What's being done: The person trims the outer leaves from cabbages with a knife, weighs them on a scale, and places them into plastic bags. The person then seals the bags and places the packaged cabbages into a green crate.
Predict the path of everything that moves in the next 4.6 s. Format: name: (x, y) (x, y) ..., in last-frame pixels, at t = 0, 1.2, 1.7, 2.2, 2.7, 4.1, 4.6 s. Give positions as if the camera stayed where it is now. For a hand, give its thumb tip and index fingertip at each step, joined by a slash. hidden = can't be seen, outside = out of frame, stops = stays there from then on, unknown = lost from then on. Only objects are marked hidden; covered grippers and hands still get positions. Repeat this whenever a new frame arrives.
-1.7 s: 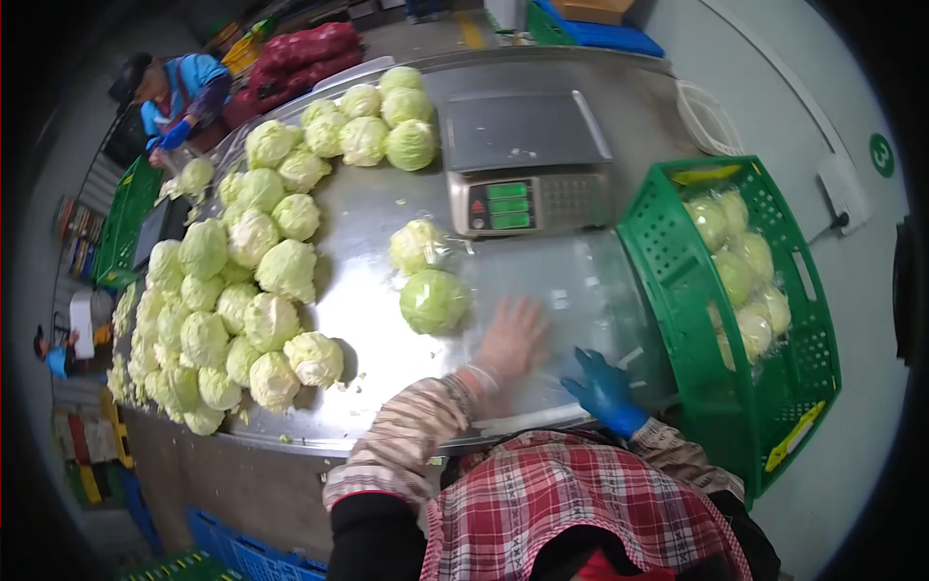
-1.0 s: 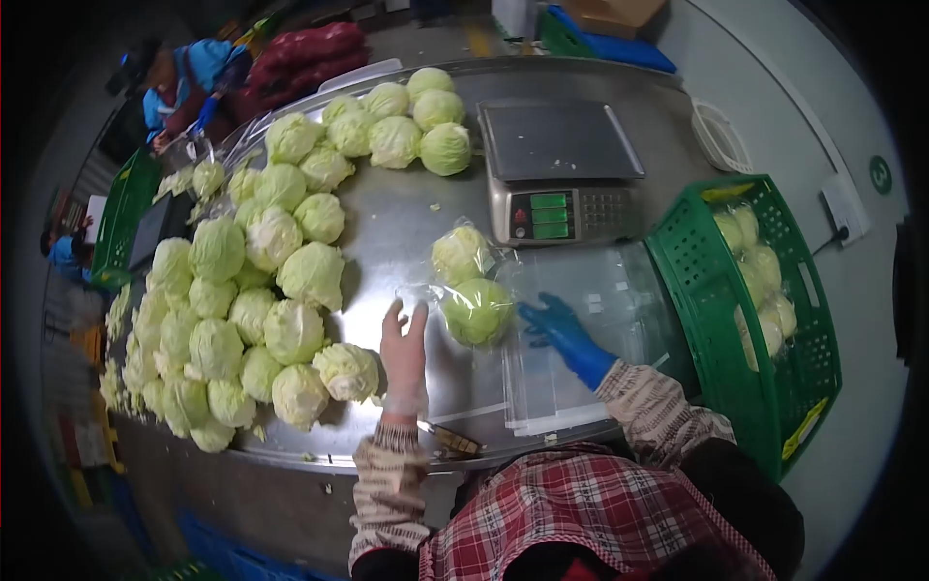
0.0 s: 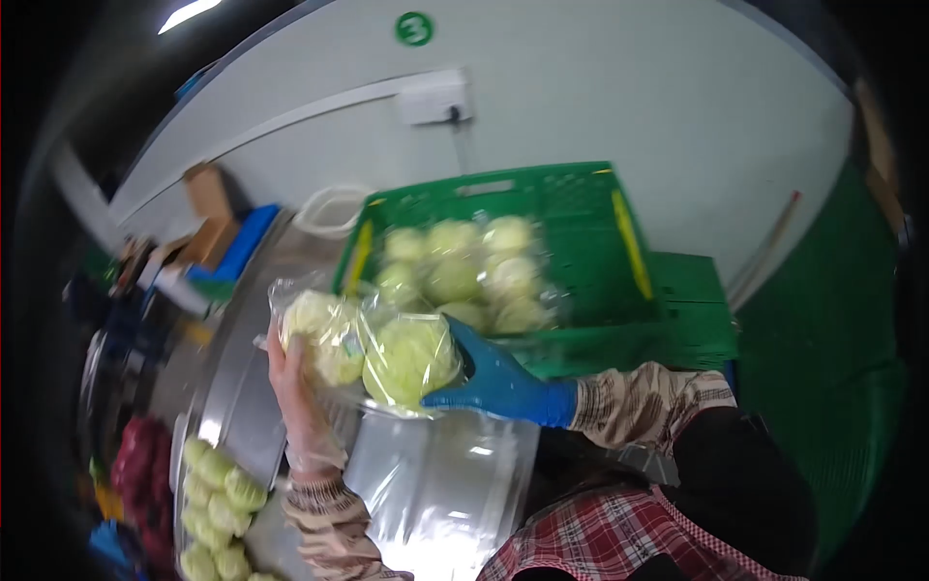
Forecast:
bagged pale cabbage: (322, 334) hidden hidden hidden hidden (550, 228) (550, 228)
bagged green cabbage: (411, 360) (590, 255) hidden hidden hidden (582, 260) (582, 260)
green cabbage: outside outside outside outside outside (251, 420) (251, 420)
left hand: (299, 333)/(297, 304) (566, 239)/(543, 241) outside outside outside unknown
right hand: (427, 402)/(434, 318) (594, 229)/(604, 220) (437, 294)/(425, 260) outside outside (303, 577)/(281, 557) outside/(279, 570)

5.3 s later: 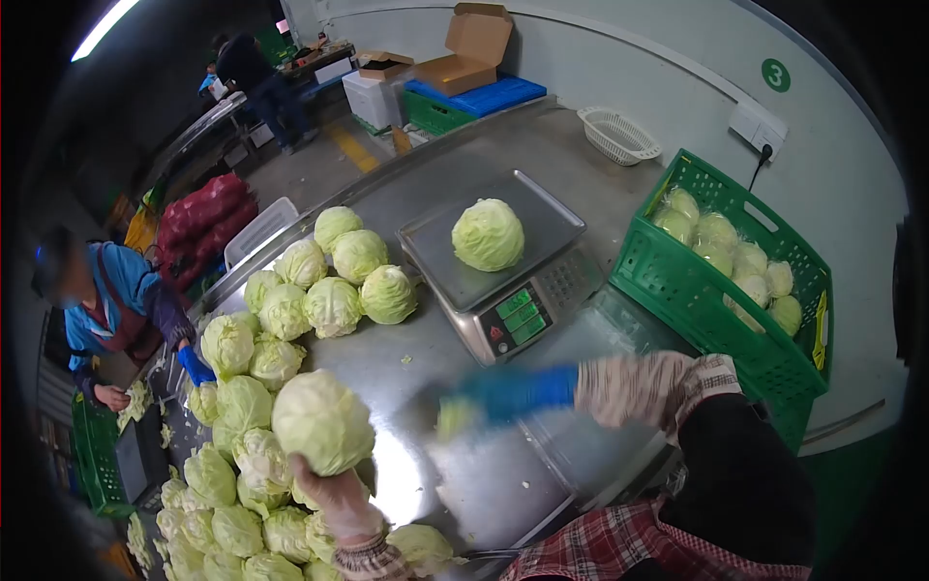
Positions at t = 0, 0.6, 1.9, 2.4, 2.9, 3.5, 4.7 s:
green cabbage: (488, 235) (488, 235) (463, 246) (484, 253) stops
pale green cabbage: (322, 421) (580, 337) (522, 211) stops
clear plastic bag: hidden hidden hidden (611, 392) (635, 401) (678, 417) (617, 392)
cabbage leaf scrap: (454, 418) (493, 539) stops
white adhesive backing strip: hidden hidden hidden hidden (673, 398) (698, 353) (599, 316)
left hand: (290, 459)/(291, 416) (537, 374)/(485, 343) (484, 239)/(416, 240) (636, 459)/(633, 417) (632, 431)/(649, 407) (678, 430)/(673, 454) (581, 366)/(580, 374)
right hand: (470, 403)/(455, 382) (612, 297)/(576, 302) (633, 444)/(621, 414) (647, 421)/(644, 400) (658, 368)/(654, 373) (694, 356)/(681, 353) (620, 292)/(620, 327)

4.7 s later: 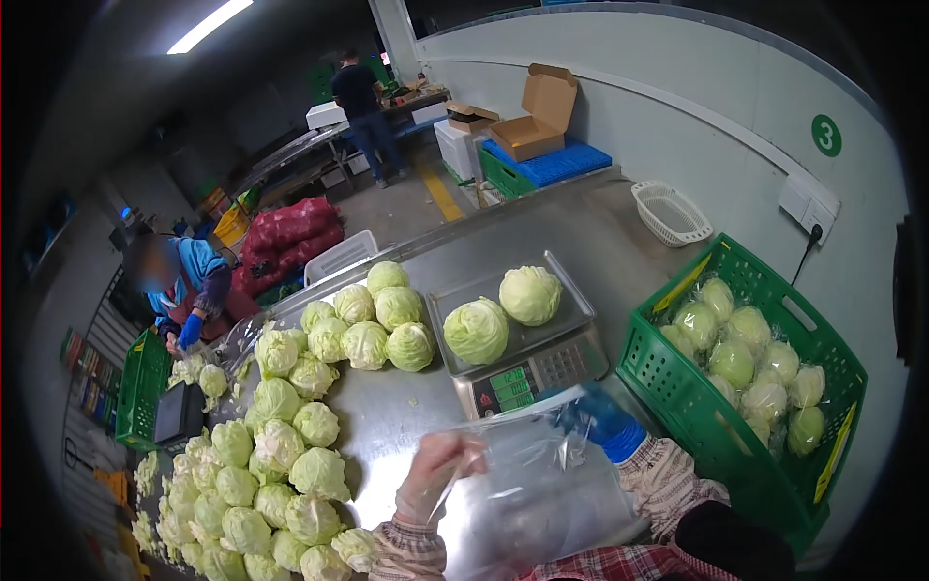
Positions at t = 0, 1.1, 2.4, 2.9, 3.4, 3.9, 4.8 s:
green cabbage: (476, 331) (471, 366) (506, 563) outside outside outside (523, 565)
clear plastic bag: (534, 479) (470, 416) outside outside outside outside (523, 569)
white adhesive backing strip: (523, 411) (468, 343) outside outside outside (800, 533) hidden
left hand: (467, 446)/(487, 453) (432, 357)/(435, 348) outside outside outside outside outside
right hand: (557, 394)/(552, 424) (513, 348)/(505, 343) outside/(628, 572) outside outside outside/(751, 567) (564, 563)/(560, 528)

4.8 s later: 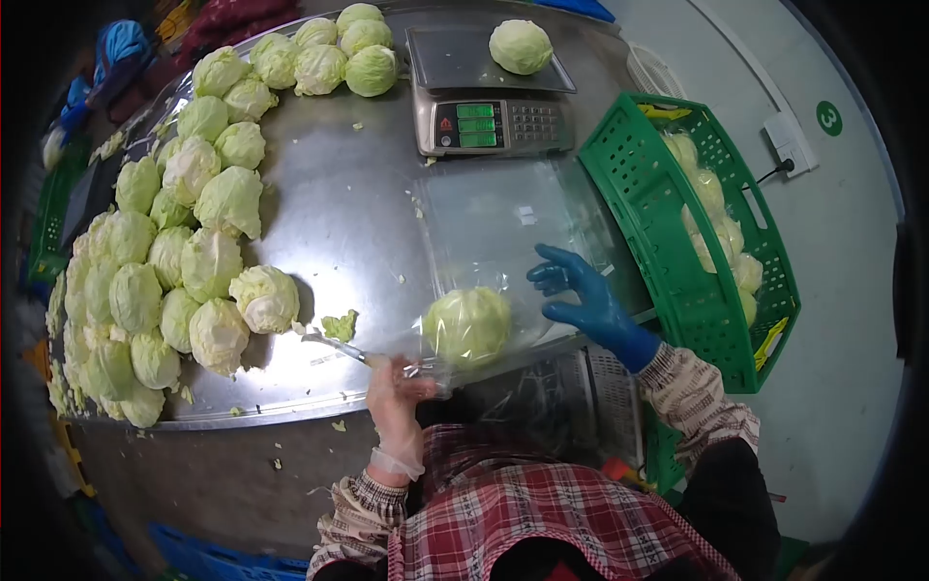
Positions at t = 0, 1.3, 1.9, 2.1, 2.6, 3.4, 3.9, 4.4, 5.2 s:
green cabbage: (467, 327) (470, 323) (743, 305) (716, 316) (731, 305) stops
clear plastic bag: (467, 331) (467, 325) (742, 306) (715, 316) (731, 306) stops
clear plastic bag: hidden hidden hidden hidden (629, 183) (541, 231) (591, 215) (679, 189) (580, 85)
white adhesive backing strip: hidden hidden hidden hidden hidden (547, 288) (558, 239) (610, 158) (578, 20)
left hand: (381, 358)/(405, 358) (449, 342)/(437, 297) (759, 285)/(741, 282) (714, 303)/(700, 295) (692, 230)/(702, 205) (473, 287)/(501, 259) (508, 207)/(512, 193) (622, 181)/(609, 188) (521, 25)/(530, 34)
right hand: (539, 305)/(537, 256) (528, 288)/(517, 279) (764, 316)/(740, 309) (742, 311)/(725, 324) (735, 259)/(746, 249) (525, 238)/(526, 239) (577, 163)/(573, 148) (622, 190)/(599, 198) (623, 47)/(607, 41)

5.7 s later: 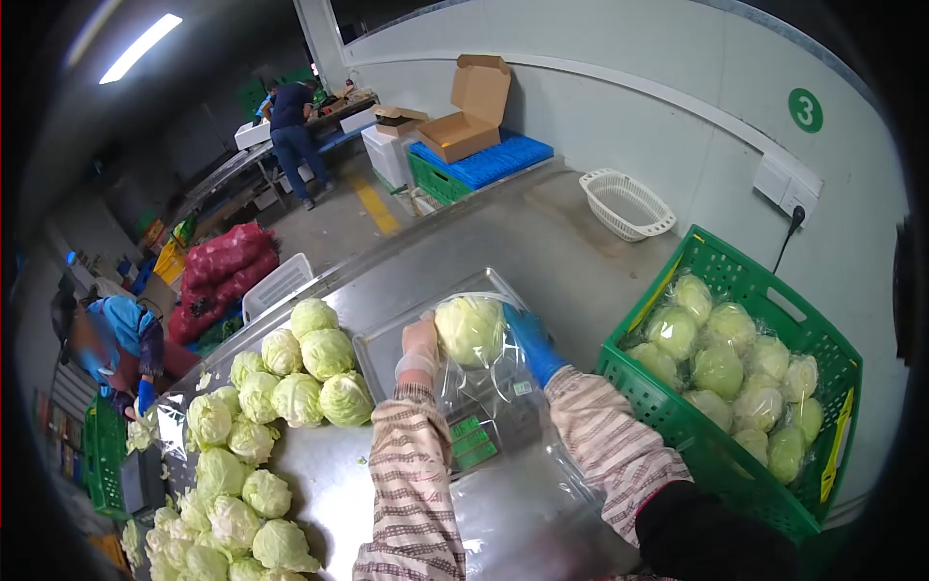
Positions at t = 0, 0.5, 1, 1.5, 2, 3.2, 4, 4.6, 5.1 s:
pale green cabbage: (470, 330) outside outside outside outside outside outside outside outside
clear plastic bag: (482, 370) outside outside outside outside outside outside outside outside
white adhesive backing strip: (472, 296) outside outside outside outside outside (808, 537) hidden hidden
left hand: (429, 310)/(433, 324) outside outside outside outside outside outside outside outside
right hand: (503, 305)/(507, 313) (620, 578)/(613, 562) outside outside outside unknown

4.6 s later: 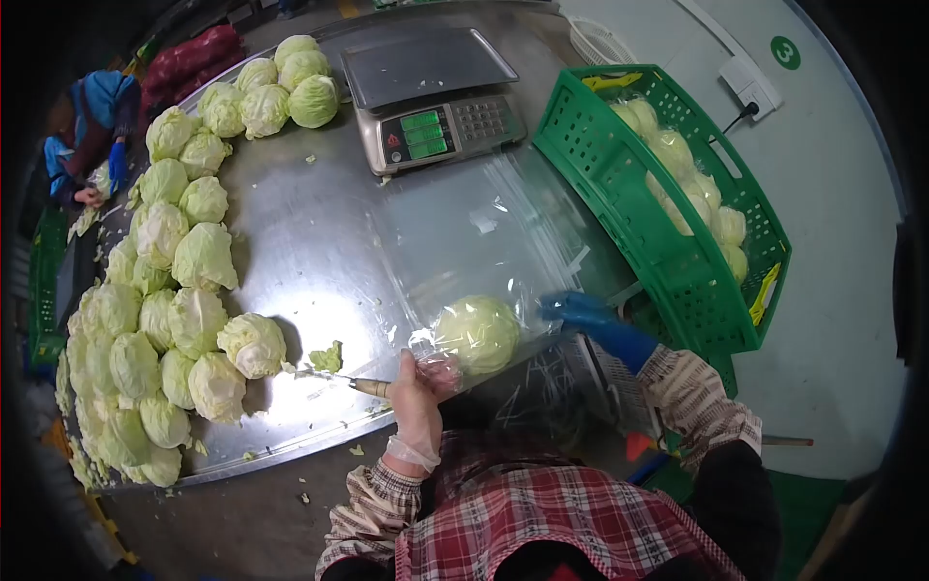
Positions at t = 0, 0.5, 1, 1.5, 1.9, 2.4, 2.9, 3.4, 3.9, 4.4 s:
green cabbage: hidden hidden (715, 270) (715, 270) (715, 270) (715, 270) (711, 265) (699, 283) stops
pale green cabbage: (476, 334) (470, 324) (485, 333) (784, 241) (740, 280) (719, 290) (737, 287) (721, 280) (718, 279) (708, 284)
clear plastic bag: hidden hidden (715, 270) (715, 270) (715, 270) (715, 270) (711, 265) (699, 285) stops
clear plastic bag: (472, 334) (467, 323) (485, 333) (789, 234) (740, 282) (719, 290) (738, 289) (720, 280) (718, 279) (708, 284)
left hand: (403, 352)/(430, 353) (380, 342)/(395, 360) (465, 369)/(449, 321) (764, 206)/(744, 203) (728, 268)/(701, 273) (723, 291)/(697, 272) (716, 260)/(739, 257) (712, 265)/(737, 263) (718, 263)/(746, 256) (710, 269)/(739, 263)
right hand: (557, 319)/(543, 307) (513, 252)/(519, 253) (506, 333)/(501, 307) (787, 263)/(775, 264) (750, 288)/(748, 315) (721, 325)/(724, 322) (741, 264)/(749, 267) (713, 300)/(719, 296) (714, 297)/(716, 293) (707, 311)/(708, 309)

